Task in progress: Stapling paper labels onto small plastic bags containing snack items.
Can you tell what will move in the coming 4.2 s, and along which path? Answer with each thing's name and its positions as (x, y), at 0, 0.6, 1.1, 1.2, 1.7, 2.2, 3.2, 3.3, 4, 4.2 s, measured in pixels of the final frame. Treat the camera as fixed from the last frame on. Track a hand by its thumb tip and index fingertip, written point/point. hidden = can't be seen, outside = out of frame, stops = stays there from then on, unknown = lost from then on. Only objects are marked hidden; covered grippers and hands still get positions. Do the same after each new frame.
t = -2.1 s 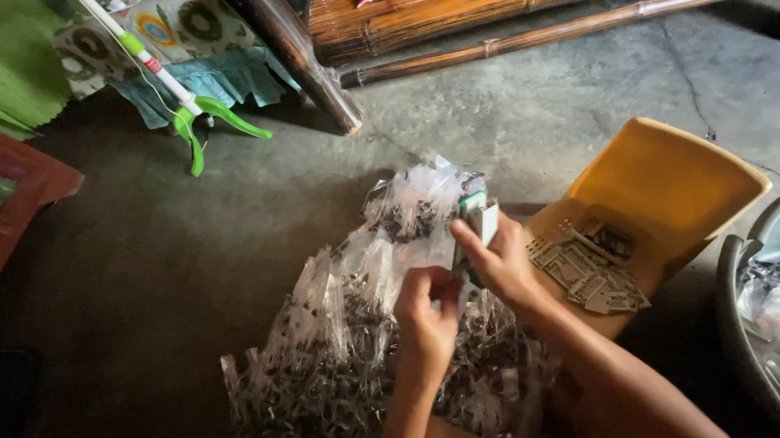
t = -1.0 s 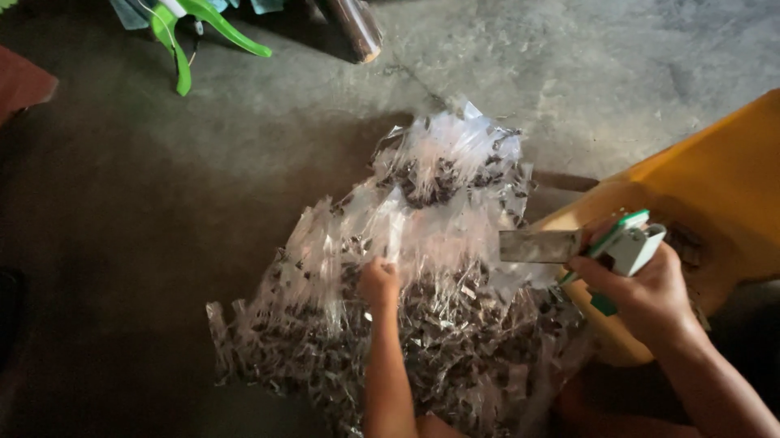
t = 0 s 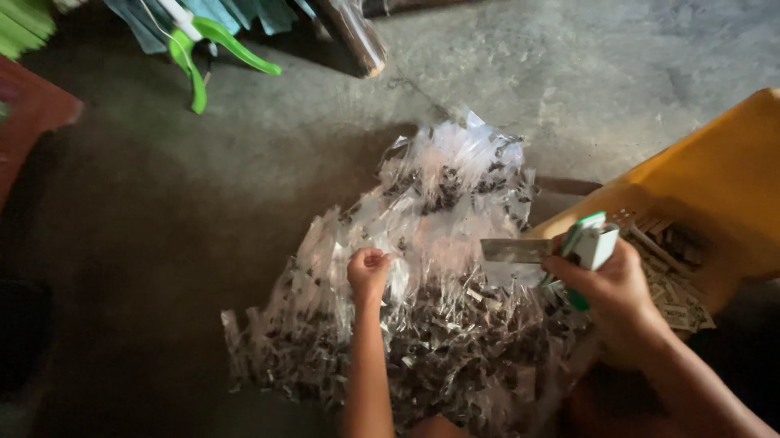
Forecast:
green and white stapler: (587, 249) (527, 239) (583, 268) (583, 268) (584, 275) (537, 227) (592, 274) (597, 277) (563, 274) (584, 289)
paper label with small clear snack bags: (516, 252) (465, 256) (511, 293) (497, 288) (512, 296) (497, 306) (506, 279) (511, 285) (512, 306) (516, 312)
left hand: (389, 257)/(380, 255) (480, 336)/(468, 318) (505, 312)/(512, 284) (531, 341)/(519, 283) (499, 311)/(507, 303) (515, 307)/(504, 295) (499, 291)/(481, 290) (509, 304)/(485, 286) (469, 307)/(468, 253) (557, 345)/(485, 254)
right hand: (550, 264)/(559, 248) (489, 261)/(502, 238) (534, 300)/(537, 262) (533, 305)/(537, 270) (534, 302)/(536, 269) (510, 216)/(519, 234) (556, 294)/(555, 272) (556, 298)/(556, 276) (538, 297)/(545, 278) (553, 303)/(545, 281)

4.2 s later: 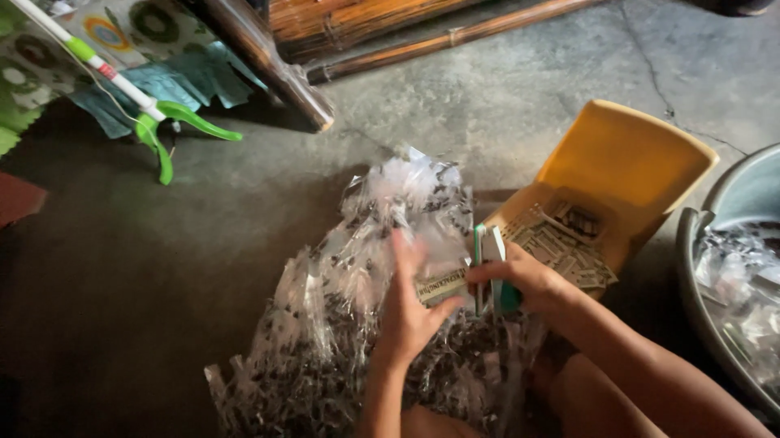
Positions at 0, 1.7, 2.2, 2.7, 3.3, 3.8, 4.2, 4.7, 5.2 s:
green and white stapler: (492, 262) hidden (638, 244) (597, 252) (500, 213) (483, 223) (465, 222) (494, 242) (461, 227)
paper label with small clear snack bags: (442, 283) (743, 320) hidden hidden hidden hidden hidden hidden hidden
paper label with small clear snack bags: hidden hidden hidden (521, 263) (454, 217) (452, 234) (421, 236) (439, 270) (450, 282)
right hand: (472, 276)/(466, 263) (758, 323)/(760, 307) (622, 252)/(639, 245) (570, 261)/(579, 250) (473, 225)/(484, 213) (473, 235)/(478, 227) (449, 238)/(454, 220) (465, 273)/(467, 250) (445, 221)/(451, 225)

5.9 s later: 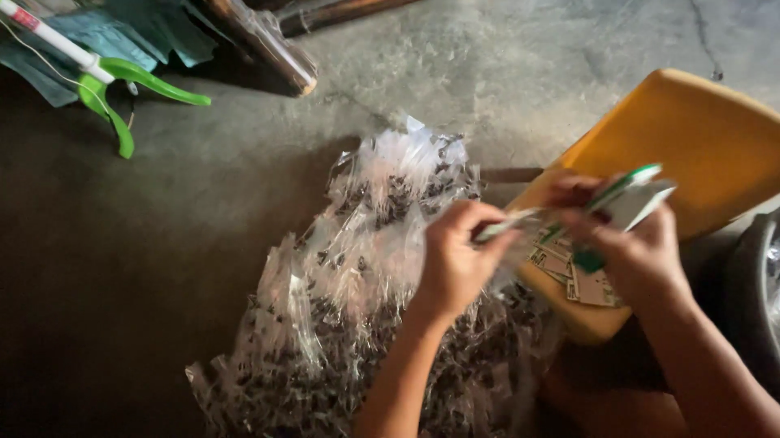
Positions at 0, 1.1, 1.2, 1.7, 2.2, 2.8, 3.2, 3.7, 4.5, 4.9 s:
green and white stapler: (624, 209) (478, 265) (501, 257) (620, 279) (662, 278) (573, 251) (534, 235) (582, 242) (579, 239) (527, 251)
paper label with small clear snack bags: (509, 224) (445, 283) (444, 273) (532, 315) (513, 312) (510, 305) (518, 317) (489, 295) (508, 244) (471, 270)
left hand: (519, 225)/(506, 225) (433, 298)/(426, 296) (468, 350)/(443, 339) (499, 344)/(503, 339) (483, 308)/(479, 305) (494, 298)/(495, 288) (512, 306)/(502, 294) (475, 299)/(474, 283) (380, 259)/(378, 263) (380, 255)/(380, 263)
right hand: (572, 217)/(585, 197) (462, 282)/(479, 260) (472, 272)/(493, 252) (553, 317)/(568, 284) (582, 266)/(614, 251) (564, 220)/(547, 233) (513, 216)/(517, 229) (547, 245)/(543, 234) (542, 252)/(551, 233) (499, 272)/(502, 249)

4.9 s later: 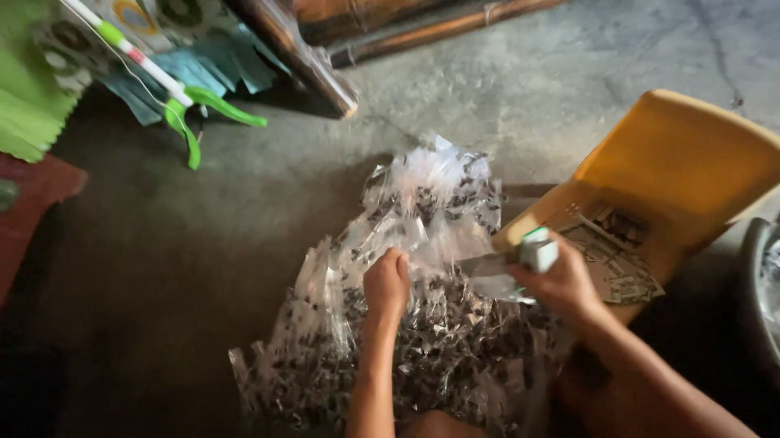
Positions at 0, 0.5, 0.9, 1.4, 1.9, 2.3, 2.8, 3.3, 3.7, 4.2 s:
green and white stapler: (536, 251) (518, 259) (531, 277) (587, 253) (519, 244) (515, 246) (531, 248) (534, 246) (553, 249) (553, 240)
paper label with small clear snack bags: (485, 266) (456, 273) (478, 309) (477, 311) (500, 320) (510, 320) (515, 314) (521, 315) (517, 299) (511, 304)
left hand: (403, 254)/(402, 262) (454, 317)/(424, 295) (472, 317)/(474, 315) (469, 309)/(454, 299) (506, 318)/(490, 305) (503, 316)/(497, 317) (505, 319)/(500, 314) (504, 316)/(501, 311) (494, 307)/(491, 307) (493, 308)/(487, 307)
right hand: (510, 269)/(514, 249) (479, 276)/(492, 259) (492, 307)/(495, 279) (537, 255)/(542, 238) (493, 231)/(506, 243) (491, 239)/(499, 247) (516, 226)/(521, 245) (515, 228)/(521, 246) (583, 202)/(535, 222) (543, 227)/(538, 221)

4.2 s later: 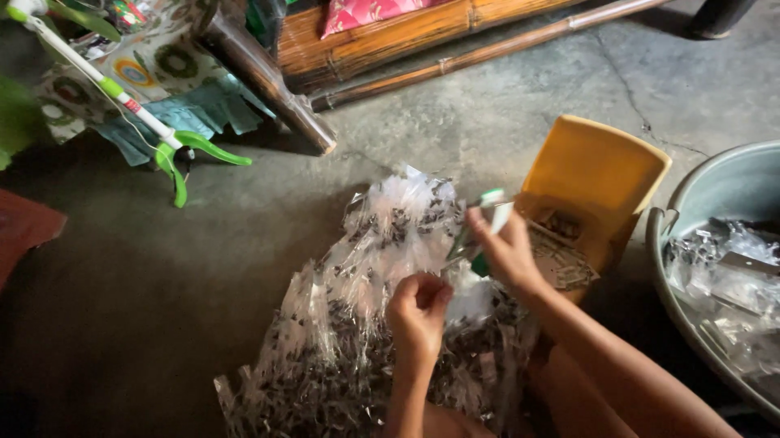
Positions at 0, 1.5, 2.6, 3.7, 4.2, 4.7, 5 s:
green and white stapler: (486, 225) (491, 272) (523, 288) outside outside (635, 253) (559, 222)
paper label with small clear snack bags: (461, 277) (457, 284) (481, 302) outside outside hidden hidden
left hand: (448, 283)/(443, 283) (440, 295)/(441, 287) (492, 310)/(464, 269) (447, 343)/(447, 334) (509, 293)/(508, 292) (533, 303)/(512, 281) (514, 281)/(509, 281)
right hand: (476, 213)/(476, 214) (483, 285)/(486, 266) (507, 299)/(503, 292) outside outside (606, 260)/(617, 247) (529, 233)/(535, 222)

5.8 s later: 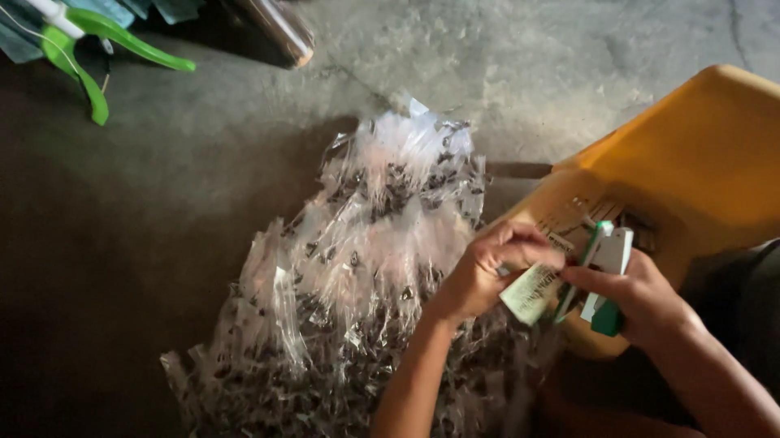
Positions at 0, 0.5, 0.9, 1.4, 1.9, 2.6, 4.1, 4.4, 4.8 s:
green and white stapler: (602, 270) (600, 256) (524, 269) (660, 364) (678, 379) (562, 294) (514, 299) (500, 275) (439, 351)
paper label with small clear snack bag: (531, 292) (530, 270) (483, 284) (526, 393) (536, 411) (529, 384) hidden hidden hidden
left hand: (536, 278)/(544, 262) (418, 244)/(410, 241) (469, 298)/(466, 304) outside/(561, 409) outside (555, 399)/(539, 384) (474, 274)/(488, 288) (501, 300)/(505, 289) (419, 327)/(444, 340)
right hand: (574, 276)/(561, 267) (571, 271)/(572, 253) (505, 292)/(509, 264) (591, 393)/(609, 365) (619, 420)/(617, 353) (544, 276)/(542, 286) (561, 351)/(539, 328) (543, 346)/(525, 329) (662, 223)/(655, 221)

